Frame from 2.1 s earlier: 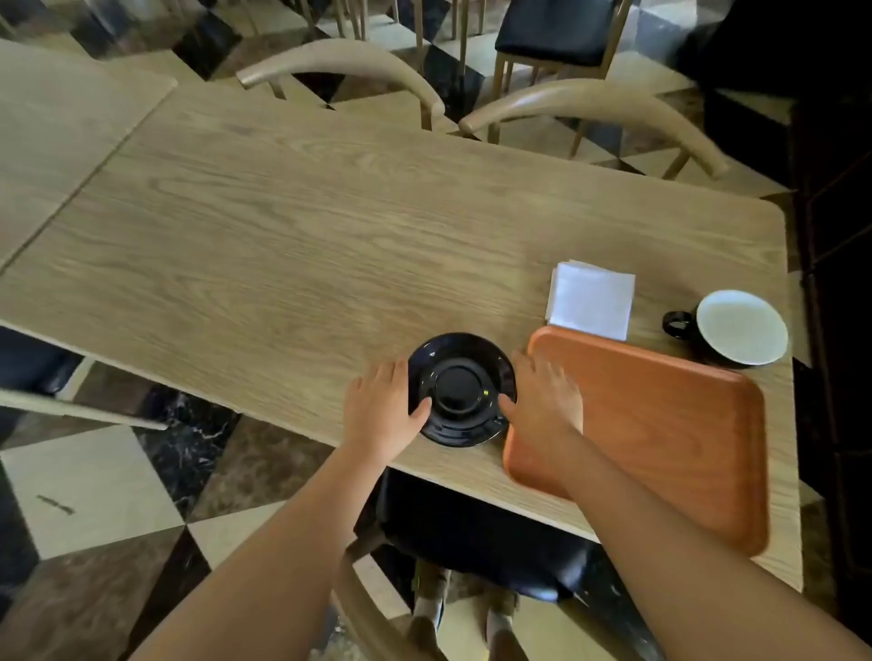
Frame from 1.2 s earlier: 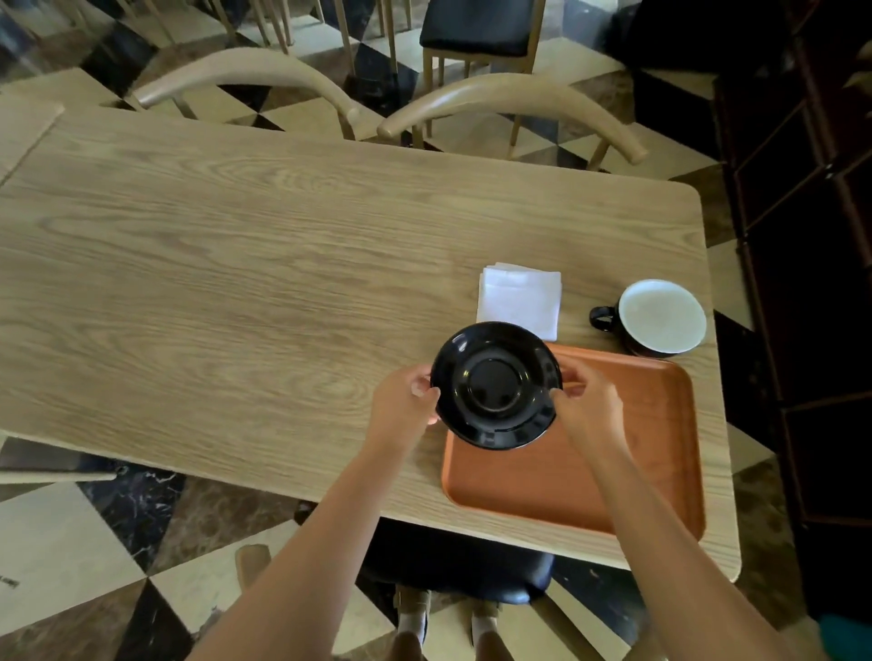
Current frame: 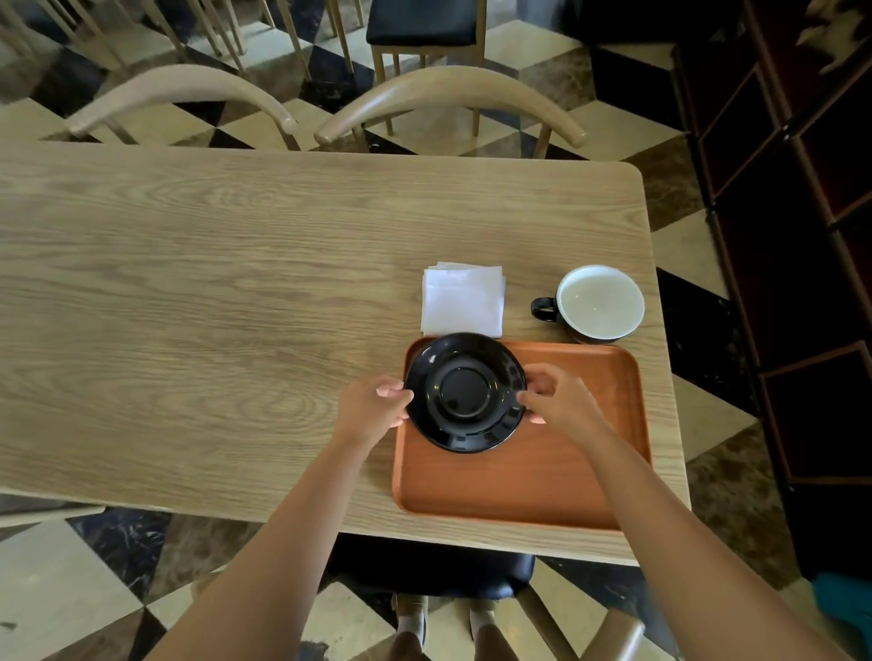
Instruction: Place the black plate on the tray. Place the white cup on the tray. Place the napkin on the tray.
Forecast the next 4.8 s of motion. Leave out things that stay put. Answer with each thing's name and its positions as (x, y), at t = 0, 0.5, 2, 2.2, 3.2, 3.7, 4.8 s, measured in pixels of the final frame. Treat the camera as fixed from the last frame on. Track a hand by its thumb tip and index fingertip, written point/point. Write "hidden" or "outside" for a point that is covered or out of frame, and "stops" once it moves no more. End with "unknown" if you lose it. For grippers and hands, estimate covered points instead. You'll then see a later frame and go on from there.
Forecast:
black cup with white interior: (598, 305) (598, 305) (605, 371) (606, 365) stops
white folded napkins: (463, 300) (463, 300) (463, 300) (463, 300) (463, 300) (463, 297) (530, 355)
left hand: (406, 393)/(402, 383) (503, 331)/(501, 289) (568, 398)/(565, 373) (570, 390)/(573, 359) (451, 310)/(446, 276) (427, 311)/(425, 279) (483, 357)/(496, 351)
right hand: (517, 396)/(518, 374) (611, 341)/(615, 306) (619, 424)/(622, 413) (620, 416)/(624, 410) (503, 329)/(492, 293) (482, 320)/(476, 294) (579, 355)/(573, 317)

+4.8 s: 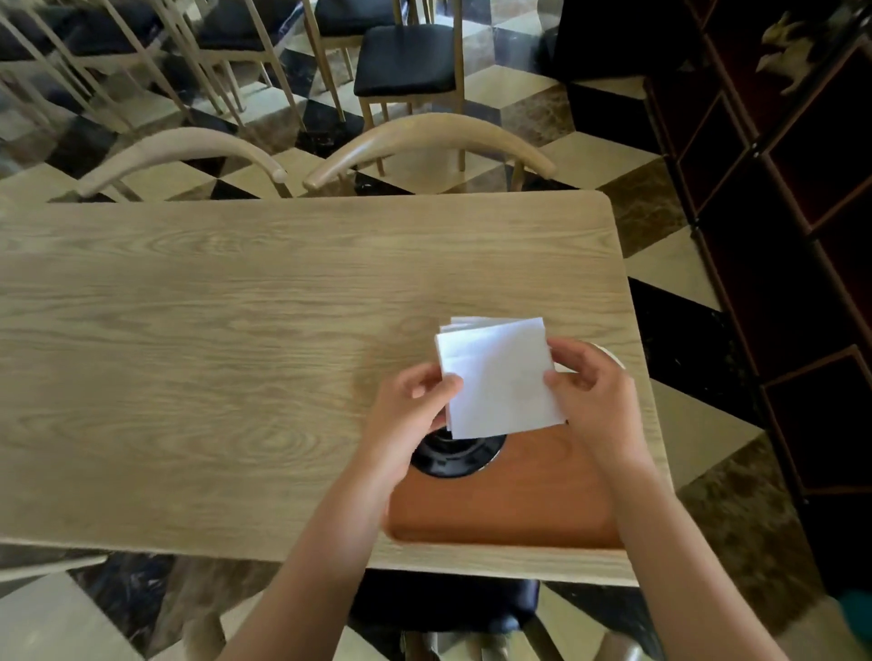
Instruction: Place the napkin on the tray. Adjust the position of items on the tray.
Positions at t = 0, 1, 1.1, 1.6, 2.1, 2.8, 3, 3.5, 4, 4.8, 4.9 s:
black saucer plate: (454, 439) (454, 439) (454, 439) (454, 439) (451, 419) (446, 445) stops
black cup with white interior: (599, 361) (599, 361) (599, 361) (599, 361) (599, 361) (599, 361) (599, 361) (599, 361) (580, 382) (559, 393) (559, 393)
white folded napkins: (499, 377) (570, 492) stops
left hand: (456, 381)/(468, 375) (546, 523)/(547, 475) (545, 529)/(545, 481) (547, 524)/(551, 478) (479, 500)/(471, 451) (441, 537)/(432, 485) (440, 541)/(431, 488) (502, 467)/(486, 423) (548, 393)/(535, 362) (531, 410)/(506, 373) (527, 414)/(506, 370)
right hand: (550, 375)/(540, 339) (617, 513)/(604, 475) (610, 523)/(605, 484) (569, 531)/(575, 472) (514, 485)/(506, 435) (485, 510)/(475, 464) (484, 513)/(475, 467) (547, 455)/(546, 425) (621, 396)/(614, 354) (597, 399)/(594, 358) (606, 413)/(609, 372)

